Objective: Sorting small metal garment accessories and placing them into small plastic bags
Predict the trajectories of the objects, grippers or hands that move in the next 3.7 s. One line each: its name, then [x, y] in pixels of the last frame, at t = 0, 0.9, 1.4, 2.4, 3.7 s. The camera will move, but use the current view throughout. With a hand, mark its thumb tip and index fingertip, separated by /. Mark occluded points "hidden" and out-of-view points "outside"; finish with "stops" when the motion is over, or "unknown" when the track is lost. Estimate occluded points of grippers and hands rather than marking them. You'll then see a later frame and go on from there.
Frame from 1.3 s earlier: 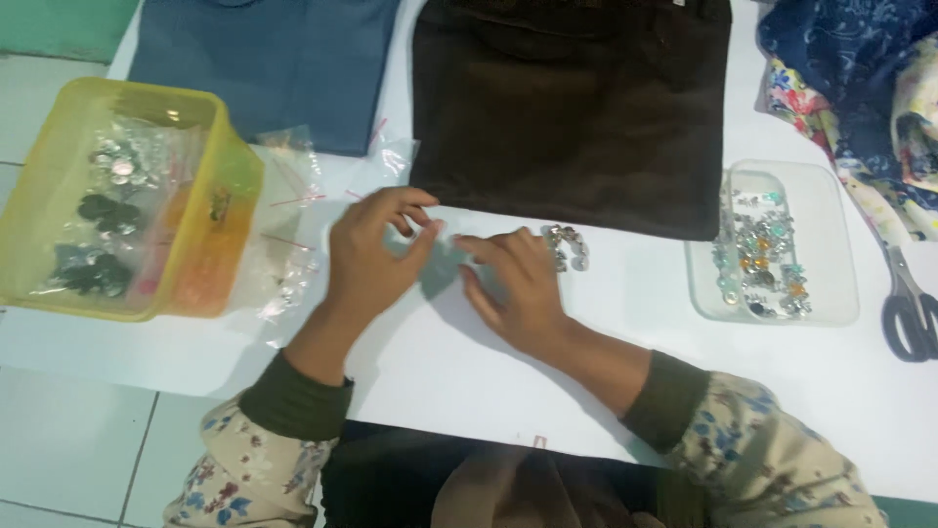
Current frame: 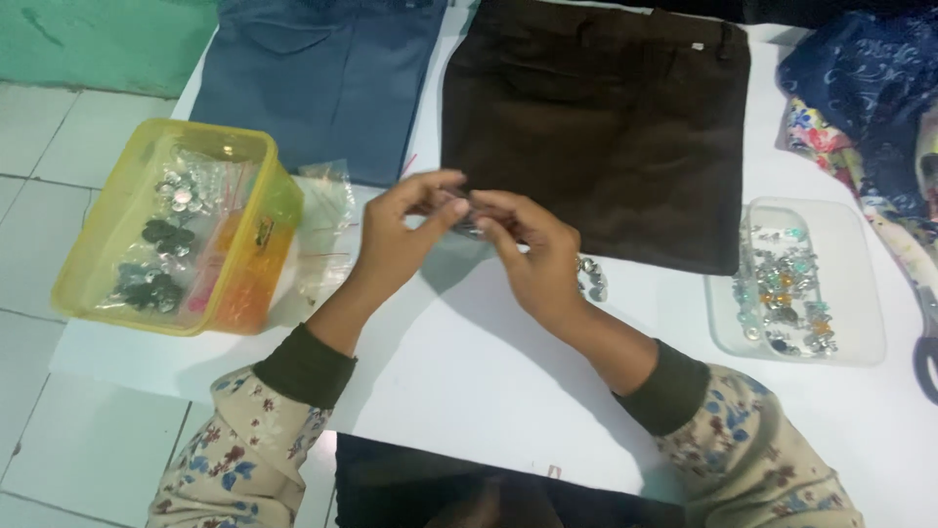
small clear plastic zip bag: [466, 214] [580, 256] [573, 270] [569, 277] [546, 229]
left hand: [466, 206]/[459, 178] [568, 244]/[563, 254] [567, 257]/[555, 269] [577, 304]/[589, 255] [559, 255]/[555, 203]
right hand: [479, 220]/[477, 193] [597, 250]/[600, 233] [578, 280]/[581, 287] [563, 307]/[572, 290] [595, 266]/[595, 256]

